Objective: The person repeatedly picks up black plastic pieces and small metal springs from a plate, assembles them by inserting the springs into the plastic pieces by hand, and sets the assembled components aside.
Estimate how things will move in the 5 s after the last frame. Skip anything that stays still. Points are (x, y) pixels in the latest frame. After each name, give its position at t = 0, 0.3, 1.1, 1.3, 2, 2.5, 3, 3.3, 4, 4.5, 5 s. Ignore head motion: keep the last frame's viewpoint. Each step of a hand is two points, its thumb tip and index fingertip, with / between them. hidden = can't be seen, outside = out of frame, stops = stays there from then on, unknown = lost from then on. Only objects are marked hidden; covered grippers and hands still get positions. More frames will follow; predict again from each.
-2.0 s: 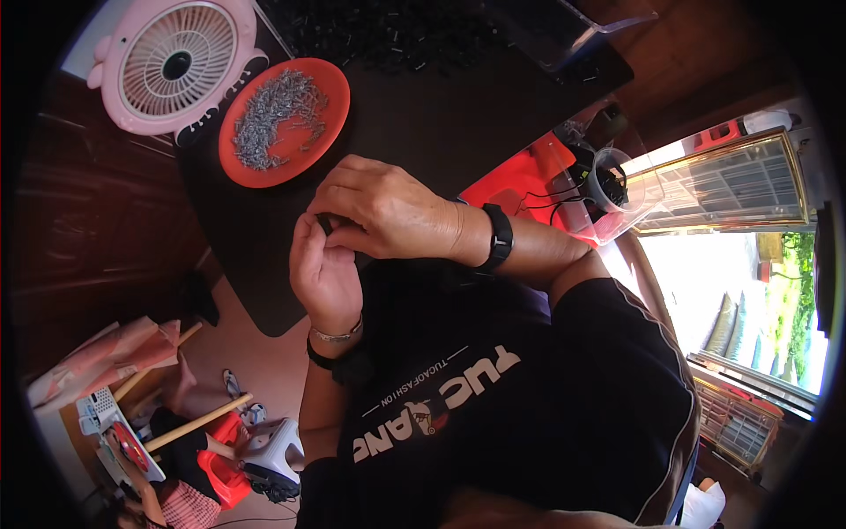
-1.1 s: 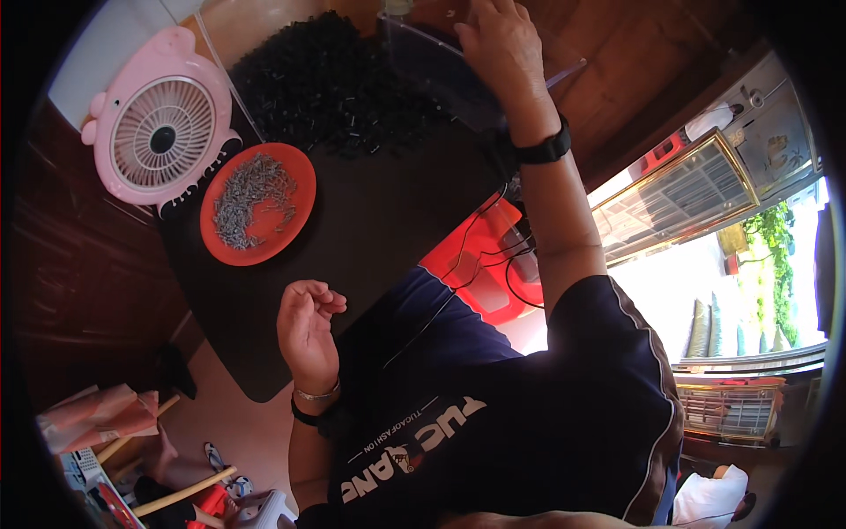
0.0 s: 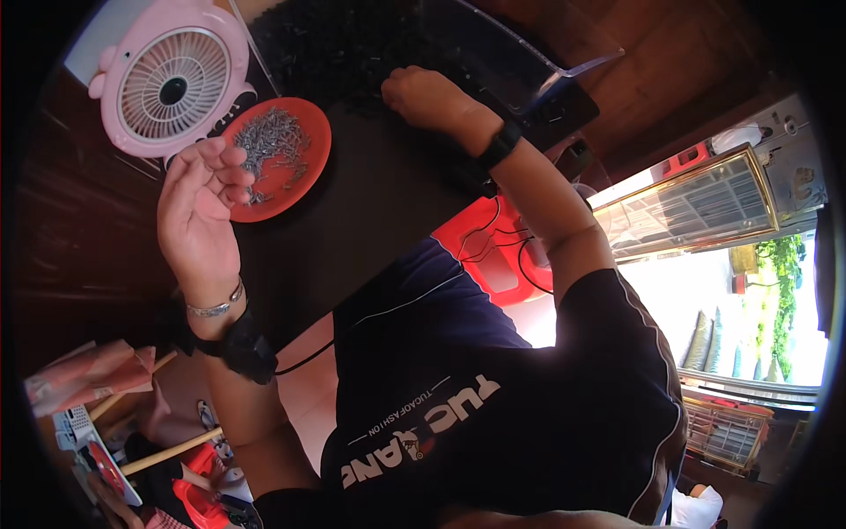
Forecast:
small black plastic piece: hidden hidden (317, 109) (272, 140) (212, 174) (216, 173) (247, 172) (244, 172) stops
small metal spring: hidden hidden hidden hidden hidden hidden (262, 162) (259, 163) (251, 167) stops
left hand: (192, 161)/(217, 140) (221, 163)/(236, 154) (250, 164)/(264, 161) (247, 157)/(261, 149) (202, 173)/(217, 173) (205, 171)/(218, 173) (233, 161)/(250, 163) (260, 165)/(267, 173) (226, 166)/(238, 176) stops
right hand: (396, 103)/(394, 101) (393, 108)/(388, 103) (329, 118)/(323, 108) (285, 145)/(278, 138) (294, 183)/(289, 175) (288, 183)/(286, 182) (265, 155)/(266, 156) (261, 161)/(260, 159) (258, 167)/(251, 159) (259, 167)/(260, 165) (256, 176)/(260, 168)

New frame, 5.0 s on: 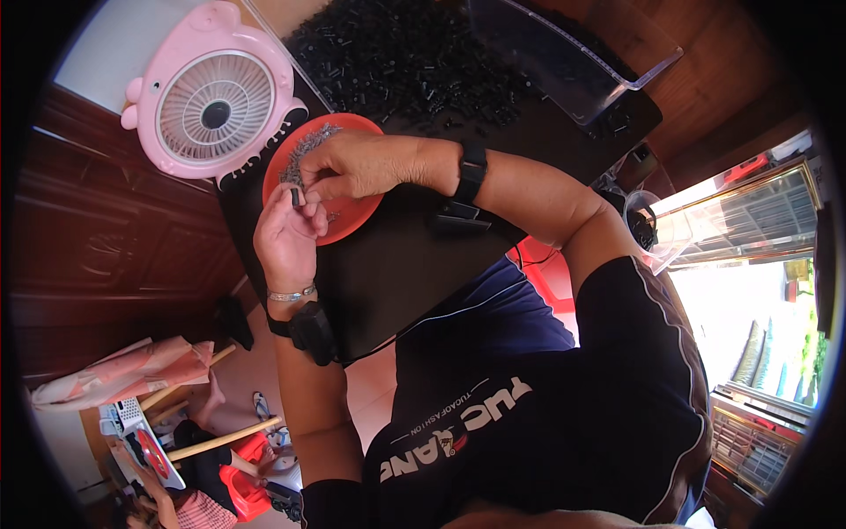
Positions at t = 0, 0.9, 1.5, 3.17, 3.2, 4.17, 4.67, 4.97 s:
left hand: (283, 190)/(297, 198) (296, 189)/(314, 197) (280, 191)/(295, 197) (285, 190)/(299, 175) (285, 189)/(299, 174) (282, 191)/(299, 177) (283, 192)/(298, 191) (283, 193)/(299, 193)
right hand: (315, 202)/(319, 192) (320, 191)/(328, 194) (315, 184)/(315, 182) (310, 199)/(296, 181) (310, 198)/(296, 180) (307, 194)/(291, 181) (392, 108)/(384, 102) (413, 95)/(405, 98)

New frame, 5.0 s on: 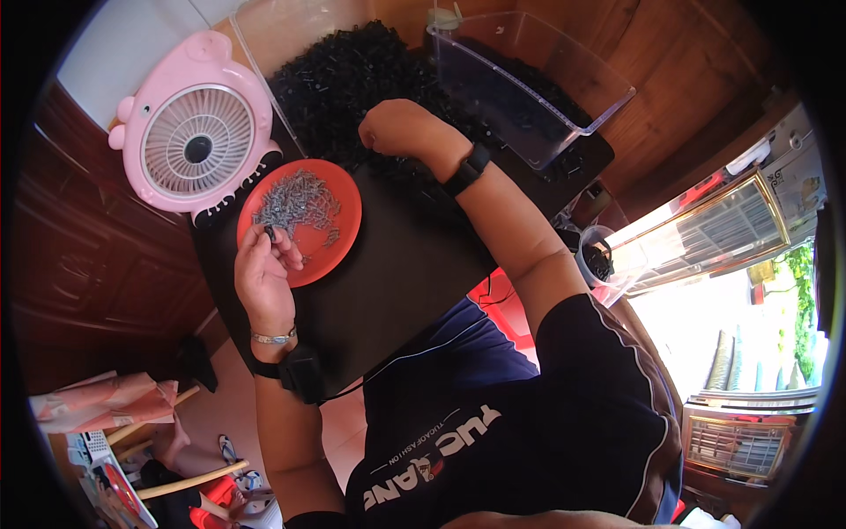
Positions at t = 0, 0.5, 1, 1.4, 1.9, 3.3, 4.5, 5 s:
small black plastic piece: (270, 234) (274, 233) (290, 232) (288, 231) (284, 234) hidden hidden hidden
left hand: (260, 233)/(275, 235) (263, 235)/(279, 235) (279, 232)/(295, 236) (277, 232)/(295, 231) (275, 234)/(292, 229) (260, 235)/(276, 229) unknown
right hand: (382, 144)/(374, 146) (373, 165)/(366, 162) (369, 153)/(366, 150) (289, 208)/(282, 209) (286, 219)/(280, 218) (334, 105)/(337, 80) (373, 137)/(363, 137) (398, 157)/(383, 154)

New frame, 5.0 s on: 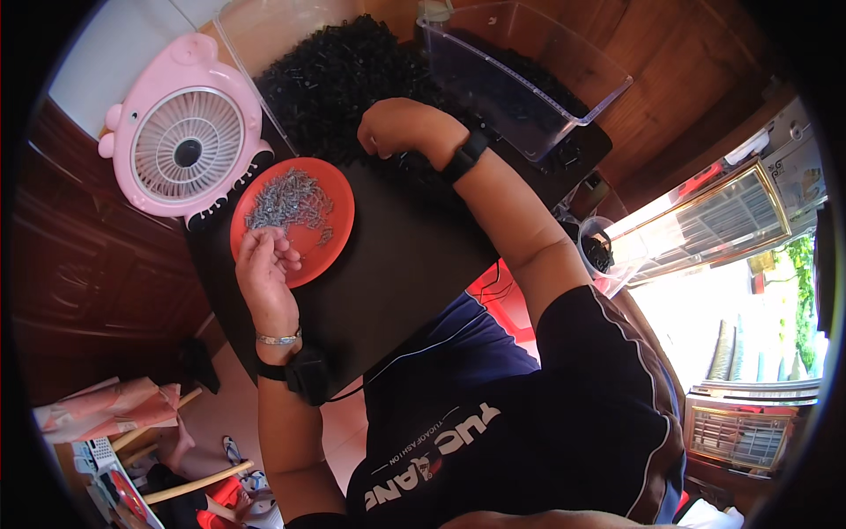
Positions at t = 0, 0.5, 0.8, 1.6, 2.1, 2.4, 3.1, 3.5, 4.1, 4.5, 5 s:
small black plastic piece: hidden hidden (315, 182) (266, 230) (250, 230) (262, 229) (258, 234) (262, 231) (273, 228) (277, 230) (268, 234)
left hand: (265, 235)/(277, 233) (266, 234)/(279, 234) (282, 234)/(296, 232) (259, 232)/(274, 233) (244, 233)/(255, 233) (254, 233)/(268, 231) (250, 234)/(263, 236) (253, 233)/(264, 228) (266, 232)/(281, 231) (270, 229)/(283, 227) (257, 234)/(273, 236)
right hand: (389, 152)/(375, 150) (373, 144)/(368, 140) (323, 182)/(314, 179) (294, 220)/(284, 214) (309, 226)/(307, 219) (285, 207)/(283, 208) (279, 226)/(278, 225) (285, 217)/(288, 214) (279, 215)/(276, 214) (286, 214)/(288, 210) (284, 232)/(288, 229)

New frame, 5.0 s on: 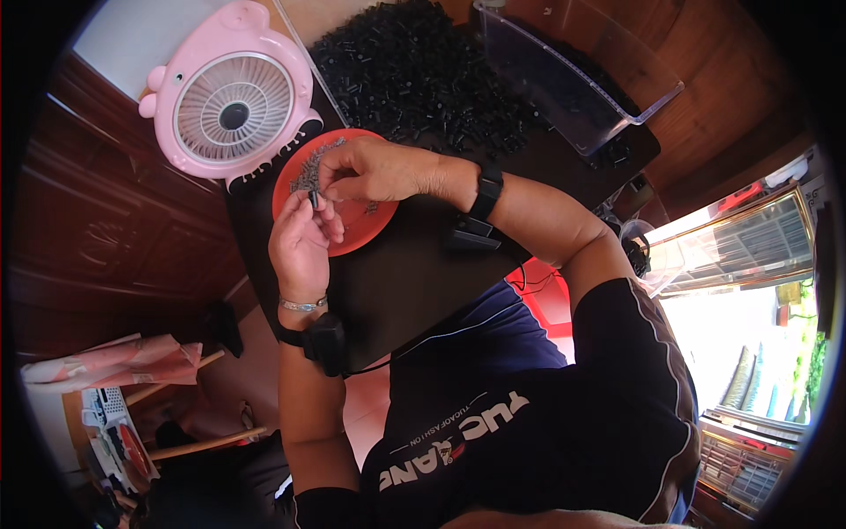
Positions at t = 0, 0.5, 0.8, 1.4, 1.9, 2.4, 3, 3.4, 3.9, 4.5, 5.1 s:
small black plastic piece: (313, 200) (308, 200) (310, 202) (308, 198) (321, 197) (312, 194) (308, 195) (320, 194) (353, 198) (361, 199) (361, 207)
small black plastic piece: hidden hidden hidden hidden hidden hidden hidden hidden (384, 159) (362, 193) (359, 204)
left hand: (303, 200)/(318, 202) (297, 201)/(313, 204) (296, 199)/(315, 204) (299, 196)/(313, 200) (313, 196)/(327, 203) (301, 193)/(318, 191) (298, 195)/(315, 202) (309, 192)/(327, 200) (341, 196)/(357, 205) (351, 200)/(369, 210) (348, 199)/(368, 203)
right hand: (331, 199)/(334, 197) (321, 187)/(329, 198) (317, 189)/(338, 210) (334, 187)/(328, 184) (334, 187)/(326, 183) (331, 206)/(307, 189) (452, 143)/(444, 136) (436, 147)/(427, 142) (389, 153)/(381, 148) (372, 189)/(359, 187) (373, 197)/(363, 194)

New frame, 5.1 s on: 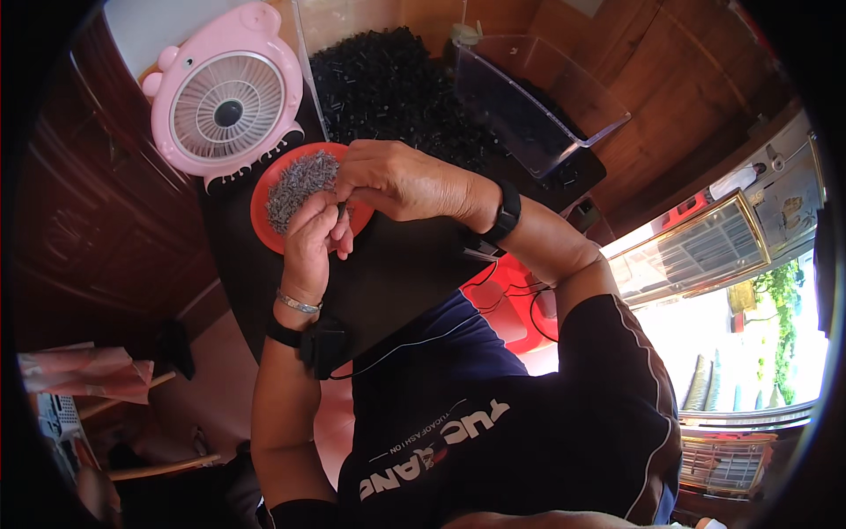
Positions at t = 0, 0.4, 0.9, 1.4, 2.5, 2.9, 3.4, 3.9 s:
small black plastic piece: (341, 209) (341, 212) (321, 195) hidden hidden hidden hidden hidden
small black plastic piece: (342, 204) (341, 209) (323, 195) hidden hidden hidden hidden hidden
small black plastic piece: hidden hidden hidden hidden hidden (354, 179) (294, 189) (262, 193)
left hand: (330, 200)/(347, 207) (332, 200)/(348, 206) (311, 193)/(324, 194) (312, 199)/(326, 200) (308, 198)/(319, 204) (315, 198)/(326, 206) (290, 191)/(305, 195) (255, 197)/(265, 200)
right hand: (355, 198)/(348, 194) (355, 203)/(343, 202) (329, 215)/(319, 184) (331, 219)/(323, 199) (404, 175)/(395, 169) (362, 178)/(353, 180) (303, 183)/(300, 178) (339, 219)/(332, 217)

